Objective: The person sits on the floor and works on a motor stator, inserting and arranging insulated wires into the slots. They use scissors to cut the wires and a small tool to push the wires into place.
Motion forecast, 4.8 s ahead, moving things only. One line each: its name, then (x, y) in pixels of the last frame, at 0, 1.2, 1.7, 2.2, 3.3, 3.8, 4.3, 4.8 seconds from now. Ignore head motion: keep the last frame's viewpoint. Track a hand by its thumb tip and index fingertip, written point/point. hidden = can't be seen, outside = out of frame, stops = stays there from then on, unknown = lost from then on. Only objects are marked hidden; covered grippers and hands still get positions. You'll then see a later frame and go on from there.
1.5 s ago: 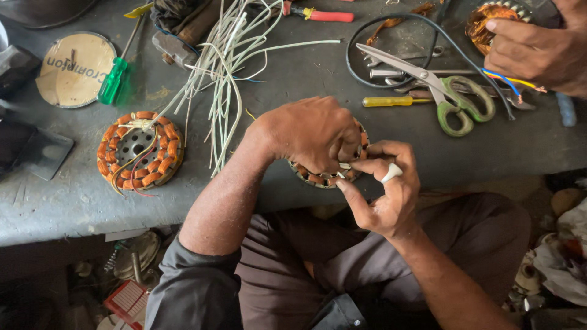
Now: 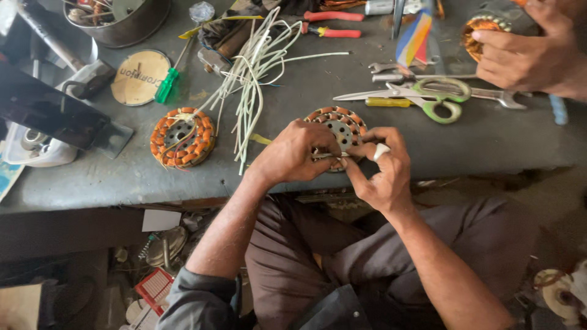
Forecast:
short blue insulated wire: (271, 85) (271, 85) (271, 85) (271, 85) hidden hidden hidden (332, 66)
bunch of white insulation sleeves: (252, 69) (252, 69) (252, 69) (252, 69) (252, 69) (252, 69) (237, 56) (246, 64)
left hand: (333, 162)/(334, 153) (330, 164)/(332, 154) (322, 163)/(328, 144) (300, 151)/(307, 150) (255, 4)/outside outside (264, 99)/(264, 73) (255, 85)/(258, 70)
right hand: (347, 159)/(353, 150) (346, 168)/(344, 158) (338, 161)/(340, 154) (337, 163)/(339, 156) (340, 161)/(343, 152) (307, 103)/(308, 96) (276, 86)/(283, 76) (378, 64)/(378, 58)

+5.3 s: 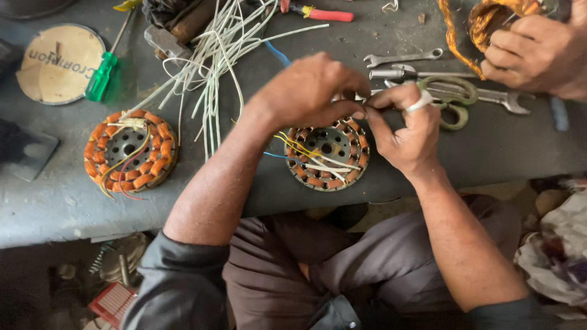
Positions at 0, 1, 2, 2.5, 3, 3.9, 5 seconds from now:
short blue insulated wire: (298, 73) (233, 78) (252, 87) (261, 110) (275, 101) (266, 109) (261, 120)
left hand: (359, 105)/(369, 86) (326, 41)/(321, 37) (347, 113)/(357, 104) (355, 141)/(363, 128) (350, 152)/(359, 142) (351, 155)/(357, 146) (351, 152)/(354, 140)
right hand: (369, 107)/(381, 104) (359, 162)/(356, 154) (373, 161)/(373, 148) (380, 143)/(381, 135) (376, 162)/(373, 150) (368, 158)/(371, 150) (378, 155)/(362, 148)

